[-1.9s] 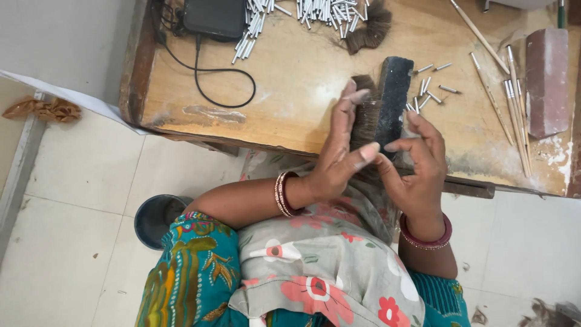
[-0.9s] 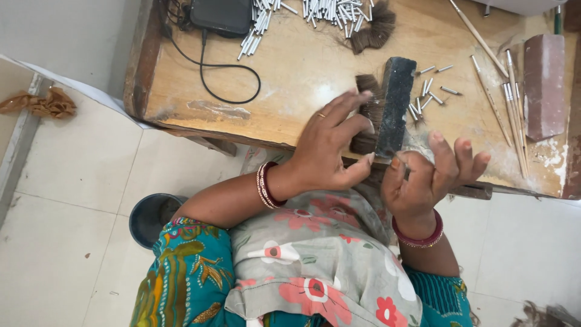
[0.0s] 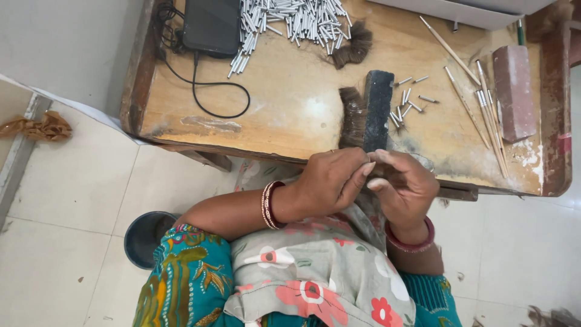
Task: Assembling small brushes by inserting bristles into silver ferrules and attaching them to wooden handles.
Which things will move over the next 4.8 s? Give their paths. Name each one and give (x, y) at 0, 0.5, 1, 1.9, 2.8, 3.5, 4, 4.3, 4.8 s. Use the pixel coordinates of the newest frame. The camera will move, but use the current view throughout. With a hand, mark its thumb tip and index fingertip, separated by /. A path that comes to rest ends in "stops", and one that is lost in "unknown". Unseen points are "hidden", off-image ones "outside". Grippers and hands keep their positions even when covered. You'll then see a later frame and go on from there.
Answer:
small silver ferrule: hidden hidden hidden (390, 169) (387, 177) (386, 178) (376, 178) hidden hidden
small tuft of brown bristles: hidden hidden (417, 172) (398, 177) hidden hidden hidden hidden hidden
left hand: (368, 166)/(363, 165) (346, 125)/(351, 117) (308, 64)/(313, 55) (377, 161)/(381, 159) (378, 173)/(382, 170) (374, 176)/(380, 175) (366, 175)/(366, 173) (361, 153)/(360, 107) (359, 163)/(349, 116)
right hand: (368, 177)/(376, 153) (398, 170)/(401, 169) (403, 163)/(405, 162) (400, 177)/(413, 176) (386, 177)/(400, 177) (386, 174)/(396, 178) (385, 180)/(391, 181) (417, 145)/(428, 137) (366, 166)/(378, 158)

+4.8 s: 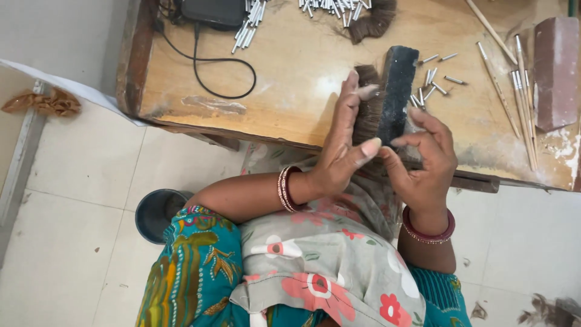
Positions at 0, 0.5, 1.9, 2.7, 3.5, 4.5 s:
small silver ferrule: hidden hidden hidden hidden (409, 139) (402, 151)
small tuft of brown bristles: hidden hidden (386, 148) (445, 164) (416, 149) hidden
left hand: (376, 145)/(367, 91) (353, 147)/(356, 125) (377, 146)/(373, 148) outside (400, 135)/(401, 132) (389, 148)/(392, 144)
right hand: (382, 148)/(396, 140) (367, 139)/(373, 142) (385, 167)/(399, 146) (433, 159)/(437, 154) (420, 159)/(419, 150) (401, 162)/(425, 157)

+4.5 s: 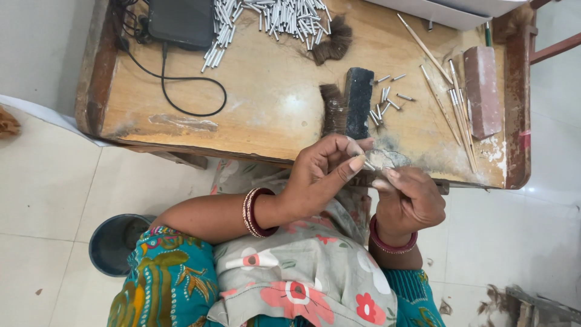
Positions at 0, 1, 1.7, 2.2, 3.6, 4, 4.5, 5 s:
small silver ferrule: (369, 165) (380, 148) hidden hidden hidden hidden hidden hidden
small tuft of brown bristles: hidden hidden hidden hidden (357, 162) (376, 167) (400, 173) (422, 180)
left hand: (357, 163)/(359, 159) (352, 155)/(355, 139) (331, 151)/(320, 101) (320, 159)/(326, 136) (344, 157)/(340, 160) (359, 171)/(351, 175) (266, 15)/(267, 7) (348, 137)/(379, 123)
right hand: (368, 176)/(389, 171) (388, 144)/(394, 143) (345, 163)/(358, 156) (336, 152)/(340, 151) (369, 179)/(382, 158) (360, 170)/(369, 169) (429, 179)/(429, 170) (411, 180)/(408, 171)

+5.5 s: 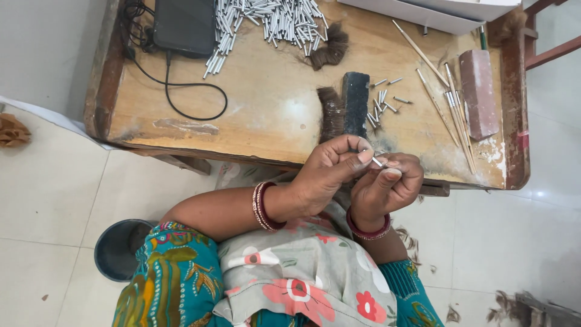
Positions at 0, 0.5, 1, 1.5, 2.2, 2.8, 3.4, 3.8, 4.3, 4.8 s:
small silver ferrule: (377, 162) (374, 167) (372, 173) (370, 174) hidden hidden hidden hidden hidden hidden
small tuft of brown bristles: hidden hidden hidden hidden hidden hidden hidden (368, 178) (352, 166) (377, 170)
left hand: (366, 155)/(370, 154) (364, 165)/(368, 164) (361, 169)/(364, 168) (360, 171)/(366, 172) (352, 164)/(345, 101) (315, 147)/(309, 111) (328, 159)/(324, 153) (352, 166)/(343, 166) (337, 161)/(334, 162) (346, 167)/(344, 170)
right hand: (393, 176)/(391, 166) (373, 169)/(385, 170) (371, 175)/(387, 172) (373, 169)/(380, 173) (350, 161)/(363, 143) (336, 154)/(337, 151) (340, 149)/(345, 150) (365, 169)/(371, 170) (369, 172)/(373, 173) (345, 171)/(353, 166)

